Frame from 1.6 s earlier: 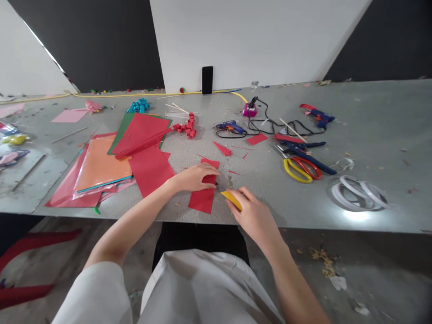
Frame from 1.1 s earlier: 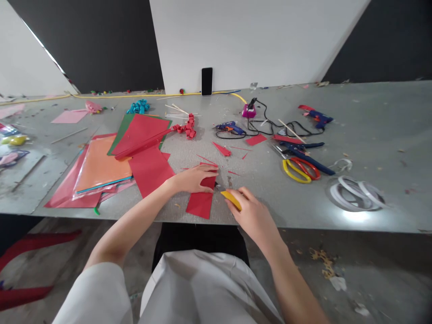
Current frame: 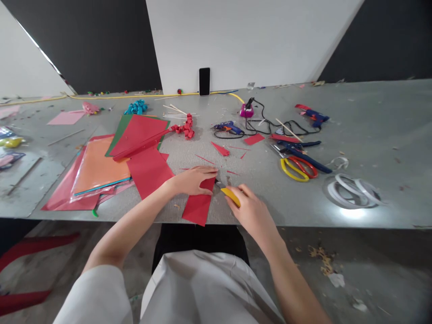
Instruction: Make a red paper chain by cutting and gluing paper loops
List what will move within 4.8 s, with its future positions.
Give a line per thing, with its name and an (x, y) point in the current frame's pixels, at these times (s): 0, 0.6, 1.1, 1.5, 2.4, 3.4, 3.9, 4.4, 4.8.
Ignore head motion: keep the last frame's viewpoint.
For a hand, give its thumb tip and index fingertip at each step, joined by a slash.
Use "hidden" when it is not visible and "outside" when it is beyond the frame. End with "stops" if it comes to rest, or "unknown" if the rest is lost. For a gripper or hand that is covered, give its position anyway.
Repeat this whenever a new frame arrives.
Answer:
short red paper strip: (200, 198) (200, 198) (197, 194) (189, 173) (152, 164) (157, 164) stops
yellow utility knife: (230, 195) (230, 189) (242, 181) (271, 179) (271, 174) (271, 174) (272, 173) (272, 172) (300, 186)
left hand: (213, 195)/(221, 176) (212, 196)/(219, 171) (210, 194)/(217, 166) (191, 160)/(195, 145) (145, 152)/(142, 145) (146, 160)/(139, 157) (143, 164)/(134, 155) unknown
right hand: (229, 196)/(226, 189) (229, 191)/(227, 184) (240, 182)/(239, 175) (266, 177)/(267, 172) (266, 175)/(266, 170) (267, 174)/(265, 170) (267, 174)/(266, 170) (267, 172)/(268, 167) (235, 145)/(239, 128)

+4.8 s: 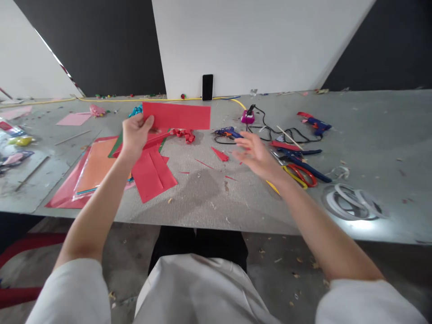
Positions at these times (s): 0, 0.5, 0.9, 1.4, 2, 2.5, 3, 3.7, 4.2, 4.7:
long red paper strip: (177, 116) (207, 142) (210, 142) (208, 154) (200, 178) (197, 173) (192, 160) (191, 158) (204, 159) (204, 162)
blue glue gun with orange trigger: (229, 133) (229, 133) (229, 133) (229, 133) (229, 133) (229, 133) (229, 133) (228, 130) (253, 111) (247, 120)
left hand: (156, 116)/(154, 123) (189, 140)/(187, 147) (190, 144)/(188, 143) (190, 144)/(197, 151) (206, 166)/(209, 173) (211, 161)/(213, 169) (195, 149)/(204, 155) (192, 150)/(200, 151) (208, 159)/(205, 149) (206, 174)/(212, 165)
right hand: (233, 151)/(238, 134) (235, 137)/(229, 146) (233, 142)/(233, 140) (233, 146)/(233, 147) (220, 158)/(219, 162) (215, 151)/(215, 160) (224, 144)/(223, 151) (227, 133)/(240, 127) (246, 116)/(249, 119) (239, 130)/(246, 129)

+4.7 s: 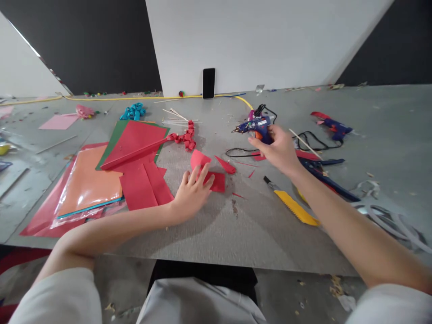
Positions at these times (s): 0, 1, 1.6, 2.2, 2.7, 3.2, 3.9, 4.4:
long red paper strip: (206, 174) (201, 173) (209, 180) (212, 177) (209, 166) (212, 159) stops
blue glue gun with orange trigger: (258, 126) (242, 132) (232, 135) (241, 123) (254, 119) (230, 119) (214, 147) (214, 148)
left hand: (209, 189)/(216, 178) (217, 189)/(212, 187) (221, 200)/(216, 199) (212, 196)/(220, 190) (206, 180)/(214, 178) (209, 177)/(216, 171) (218, 195)/(212, 181) (219, 196)/(211, 180)
right hand: (249, 138)/(256, 135) (227, 154)/(242, 139) (225, 162)/(234, 146) (227, 145)/(242, 130) (241, 129)/(251, 129) (224, 129)/(232, 127) (216, 155)/(217, 145) (217, 155)/(218, 148)

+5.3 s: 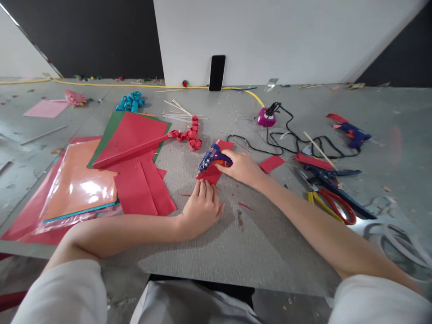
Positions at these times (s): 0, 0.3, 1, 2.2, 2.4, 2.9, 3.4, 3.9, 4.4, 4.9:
blue glue gun with orange trigger: (213, 157) (213, 157) (214, 156) (222, 147) (224, 145) (227, 142) (231, 138) (236, 133) (237, 130) (244, 125)
right hand: (216, 165)/(217, 153) (216, 165)/(216, 154) (217, 163)/(216, 153) (227, 153)/(225, 145) (229, 151)/(227, 142) (232, 147)/(230, 141) (237, 143)/(235, 139) (241, 139)/(240, 136) (242, 137)/(241, 133) (239, 133)/(250, 127)

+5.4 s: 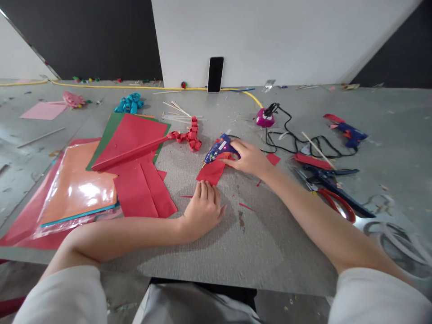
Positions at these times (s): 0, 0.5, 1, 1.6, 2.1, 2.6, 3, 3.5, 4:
blue glue gun with orange trigger: (221, 148) (215, 156) (215, 154) (221, 147) (226, 143) (228, 140) (245, 128) (245, 131) (256, 133)
left hand: (223, 205)/(214, 186) (223, 205)/(214, 186) (223, 205)/(214, 186) (224, 205)/(214, 186) (224, 205)/(214, 186) (224, 206)/(214, 186) (223, 205)/(214, 186) (220, 201)/(211, 191) (210, 190)/(212, 187)
right hand: (219, 159)/(224, 147) (218, 163)/(219, 155) (222, 160)/(219, 153) (229, 153)/(225, 149) (234, 148)/(231, 144) (236, 146)/(234, 143) (244, 137)/(249, 133) (241, 135)/(254, 127) (225, 175)/(224, 172)

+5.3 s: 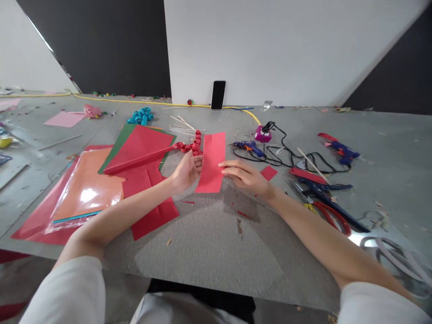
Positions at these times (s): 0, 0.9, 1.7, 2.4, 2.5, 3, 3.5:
long red paper strip: (213, 163) (215, 180) (214, 178) (217, 179) stops
left hand: (193, 150)/(208, 157) (217, 171)/(216, 172) (226, 194)/(221, 169) (224, 194)/(223, 175) (225, 195)/(224, 175) (225, 198)/(226, 177) (225, 199)/(229, 179)
right hand: (228, 175)/(219, 175) (222, 183)/(208, 178) (219, 183)/(207, 176) (237, 159)/(230, 146) (236, 160)/(229, 152) (231, 159)/(233, 159) (228, 159)/(232, 151)

